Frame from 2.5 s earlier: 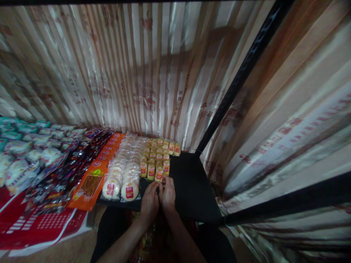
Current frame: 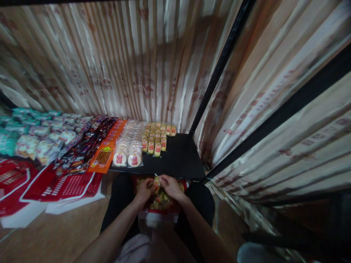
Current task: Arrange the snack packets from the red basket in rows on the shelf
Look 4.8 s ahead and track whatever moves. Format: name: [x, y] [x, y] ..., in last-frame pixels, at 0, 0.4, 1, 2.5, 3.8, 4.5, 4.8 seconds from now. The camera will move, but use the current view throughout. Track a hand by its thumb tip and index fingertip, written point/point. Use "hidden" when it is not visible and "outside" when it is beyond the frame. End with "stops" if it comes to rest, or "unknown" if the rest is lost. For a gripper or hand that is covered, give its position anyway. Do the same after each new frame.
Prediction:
small yellow snack packet with red label: [156, 183] [159, 172] [169, 148] [164, 142] [163, 142] stops
left hand: [155, 188]/[155, 183] [159, 177]/[156, 174] [160, 161]/[164, 153] [161, 156]/[165, 150] [156, 157]/[160, 152] [156, 146]/[155, 137] [155, 143]/[151, 136]
right hand: [160, 179]/[157, 181] [161, 174]/[160, 171] [172, 153]/[171, 151] [166, 151]/[166, 148] [167, 140]/[167, 138] [166, 139]/[167, 137] [164, 139]/[166, 136]

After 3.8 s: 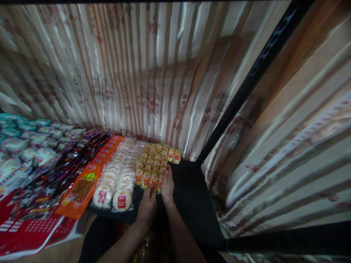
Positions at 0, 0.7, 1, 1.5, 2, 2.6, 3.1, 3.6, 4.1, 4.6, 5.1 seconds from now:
left hand: [151, 197]/[158, 188] [152, 181]/[152, 169] [152, 174]/[148, 164] [152, 173]/[150, 162] [152, 173]/[150, 162] [157, 178]/[158, 166] [161, 163]/[162, 156] [168, 158]/[168, 154] [162, 155]/[161, 149] [168, 156]/[169, 150] [169, 158]/[169, 153]
right hand: [168, 172]/[168, 166] [166, 171]/[168, 165] [164, 170]/[167, 165] [163, 170]/[168, 164] [163, 171]/[167, 165] [171, 175]/[172, 168] [153, 187]/[161, 175] [146, 185]/[156, 172] stops

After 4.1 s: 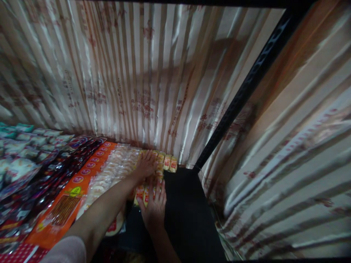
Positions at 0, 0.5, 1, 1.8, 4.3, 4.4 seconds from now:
left hand: [157, 164]/[156, 156] [163, 164]/[164, 158] [164, 167]/[164, 161] [163, 183]/[166, 173] outside outside/[128, 260]

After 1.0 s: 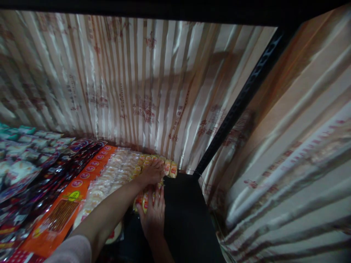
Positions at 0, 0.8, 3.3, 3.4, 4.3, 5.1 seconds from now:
small yellow snack packet with red label: hidden hidden hidden hidden [140, 237] [130, 206]
left hand: [164, 172]/[164, 165] [163, 189]/[166, 179] outside outside outside/[134, 251] [130, 236]/[130, 217]

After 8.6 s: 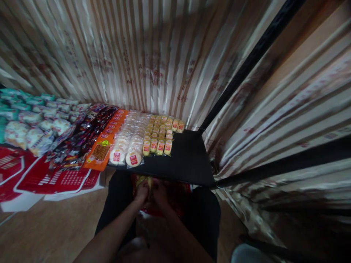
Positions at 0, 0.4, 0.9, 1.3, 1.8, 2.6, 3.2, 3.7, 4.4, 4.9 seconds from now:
small yellow snack packet with red label: [150, 183] [151, 187] [154, 181] [158, 155] [154, 148] stops
right hand: [154, 186]/[151, 181] [152, 190]/[152, 184] [154, 185]/[154, 180] [159, 157]/[160, 153] [156, 153]/[156, 149] [159, 155]/[157, 149] [159, 182]/[155, 183] unknown

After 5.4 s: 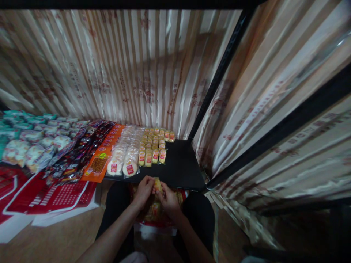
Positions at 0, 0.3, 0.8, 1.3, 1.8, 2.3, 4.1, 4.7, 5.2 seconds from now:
small yellow snack packet with red label: [157, 186] [159, 175] [158, 162] [156, 161] stops
left hand: [154, 178]/[154, 182] [155, 178]/[155, 172] [155, 175]/[157, 166] stops
right hand: [159, 190]/[158, 181] [161, 178]/[160, 171] [161, 166]/[162, 161] [159, 165]/[158, 162] [158, 166]/[158, 159] [159, 167]/[159, 159] unknown

